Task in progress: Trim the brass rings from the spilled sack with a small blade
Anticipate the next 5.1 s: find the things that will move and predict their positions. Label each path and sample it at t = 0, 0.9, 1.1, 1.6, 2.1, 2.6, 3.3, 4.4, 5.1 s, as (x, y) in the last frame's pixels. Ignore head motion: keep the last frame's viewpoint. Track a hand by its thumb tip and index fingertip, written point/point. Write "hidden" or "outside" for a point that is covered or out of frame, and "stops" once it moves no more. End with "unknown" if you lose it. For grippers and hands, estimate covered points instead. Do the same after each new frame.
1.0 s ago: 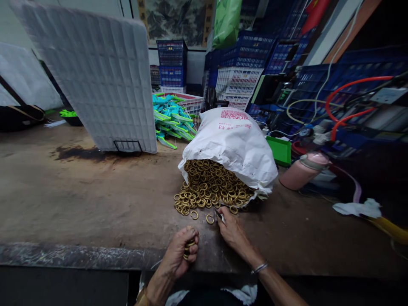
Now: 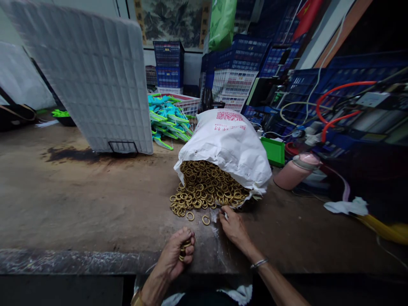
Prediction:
small dark blade: (224, 214) (211, 220) (209, 217) (206, 218) (204, 224) (204, 218) (204, 222) (205, 223) (206, 225)
handful of brass rings: (184, 249) (190, 247) (190, 247) (190, 245) (186, 239) (193, 247) (193, 247) stops
brass ring: (206, 220) (203, 223) (198, 226) (196, 228) stops
left hand: (194, 231)/(190, 236) (195, 229)/(193, 230) (195, 228)/(194, 225) (194, 227)/(194, 233) (199, 231)/(199, 239) (197, 229)/(198, 241) (198, 228)/(198, 242) (196, 231)/(196, 242) (196, 230)/(196, 235)
right hand: (220, 215)/(217, 214) (205, 220)/(207, 221) (201, 223)/(204, 224) (196, 225)/(200, 227) (196, 225)/(199, 230) (198, 221)/(199, 229) (197, 222)/(199, 231) (195, 222)/(197, 231) (203, 225)/(198, 227)

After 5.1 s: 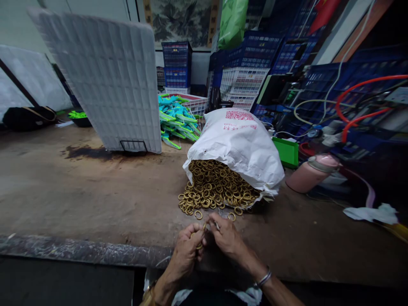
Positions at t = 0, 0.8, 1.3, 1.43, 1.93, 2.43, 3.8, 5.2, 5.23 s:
small dark blade: (215, 224) (228, 211) (231, 214) (230, 214) (222, 220) (216, 220) (218, 216) (210, 239) (209, 238)
handful of brass rings: (200, 247) (196, 253) (194, 248) (195, 247) (195, 246) (192, 241) hidden (193, 245) (192, 245)
brass ring: (205, 228) (203, 231) (201, 235) hidden hidden hidden hidden hidden hidden
brass ring: (231, 217) hidden hidden hidden hidden (204, 225) (207, 225) (206, 242) (205, 242)
left hand: (205, 229)/(205, 233) (204, 232)/(204, 238) (199, 228)/(199, 237) (200, 228)/(201, 235) (199, 226)/(201, 231) (199, 224)/(198, 221) unknown
right hand: (212, 225)/(206, 226) (230, 216)/(227, 214) (231, 217)/(233, 215) (232, 218)/(232, 216) (224, 223)/(221, 224) (208, 224)/(210, 228) (207, 220)/(209, 226) (217, 246)/(207, 242) (217, 246)/(207, 242)

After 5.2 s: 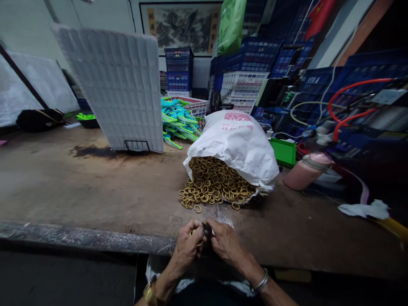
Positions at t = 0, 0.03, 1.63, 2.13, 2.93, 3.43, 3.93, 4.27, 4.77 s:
small dark blade: (208, 229) (208, 229) (214, 222) (203, 205) (224, 212) (220, 210) (226, 215) (227, 220) (226, 225)
brass ring: hidden hidden hidden hidden hidden (212, 209) (217, 227) (213, 231) (214, 235)
right hand: (215, 236)/(206, 233) (215, 236)/(205, 232) (224, 224)/(215, 221) (210, 207)/(205, 199) (226, 215)/(221, 211) (222, 213)/(222, 209) (220, 220)/(218, 221) (215, 222)/(215, 229) (214, 227)/(217, 236)

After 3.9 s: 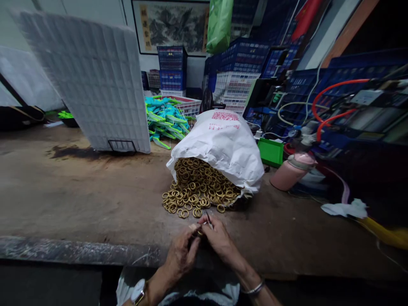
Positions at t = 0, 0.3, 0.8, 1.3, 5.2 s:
small dark blade: (208, 219) (208, 225) (207, 231) (196, 247) (220, 216)
brass ring: (200, 232) (195, 237) (194, 243) (191, 241) hidden
left hand: (196, 239)/(200, 227) (193, 240)/(196, 242) (194, 242)/(194, 255) (189, 239)/(189, 247) (147, 244)/(151, 241)
right hand: (202, 225)/(200, 226) (196, 228)/(196, 236) (194, 234)/(196, 244) (202, 254)/(192, 250) (211, 210)/(207, 205)

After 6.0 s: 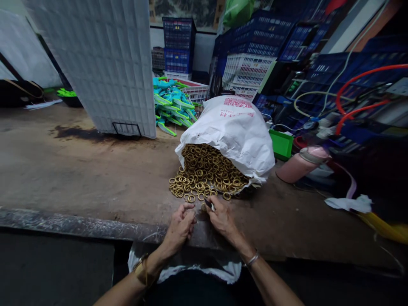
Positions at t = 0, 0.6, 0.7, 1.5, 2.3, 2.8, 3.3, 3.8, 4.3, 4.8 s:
small dark blade: (210, 205) (209, 215) (209, 216) (197, 225) (195, 226) (196, 202) (195, 202) (199, 213) (200, 215) (193, 214)
brass ring: (204, 207) (199, 221) (198, 223) (192, 221) (190, 221) (184, 228) hidden hidden hidden hidden
brass ring: hidden hidden hidden hidden hidden hidden (191, 207) (189, 215) stops
small bunch of brass rings: hidden hidden hidden hidden hidden (178, 242) (175, 229) hidden hidden hidden
left hand: (196, 210)/(194, 207) (201, 222)/(199, 228) (200, 223)/(198, 232) (192, 220)/(191, 228) (191, 222)/(190, 232) (185, 222)/(187, 229) (181, 211)/(181, 216) (190, 214)/(187, 220) (188, 216)/(186, 222) (189, 219)/(186, 227)
right hand: (207, 206)/(206, 206) (201, 216)/(202, 225) (200, 217)/(201, 226) (205, 232)/(194, 227) (202, 234)/(193, 230) (199, 207)/(195, 199) (195, 205)/(193, 203) (191, 211)/(192, 218) (195, 215)/(193, 220) (201, 222)/(194, 217)

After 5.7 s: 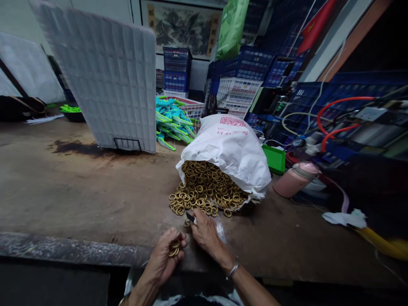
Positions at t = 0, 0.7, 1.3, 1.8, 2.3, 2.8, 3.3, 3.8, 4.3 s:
small dark blade: (191, 218) (198, 228) (200, 230) (191, 239) (198, 204) (202, 215) (204, 221) stops
brass ring: (187, 223) (187, 230) (190, 233) (185, 236) (184, 238) hidden hidden hidden hidden
small bunch of brass rings: (174, 249) hidden hidden hidden (176, 253) (178, 245) (179, 227) hidden hidden
left hand: (181, 229)/(179, 234) (190, 231)/(189, 239) (187, 233)/(187, 241) (187, 233)/(185, 243) (182, 232)/(184, 239) (185, 226)/(183, 233) (191, 219)/(190, 221) (194, 228)/(196, 229) (190, 226)/(189, 234)
right hand: (195, 222)/(191, 218) (190, 225)/(191, 232) (194, 227)/(191, 234) (199, 242)/(191, 236) (203, 208)/(201, 202) (204, 218)/(199, 216) (199, 221)/(194, 217) (193, 220)/(193, 229) (197, 221)/(193, 228)

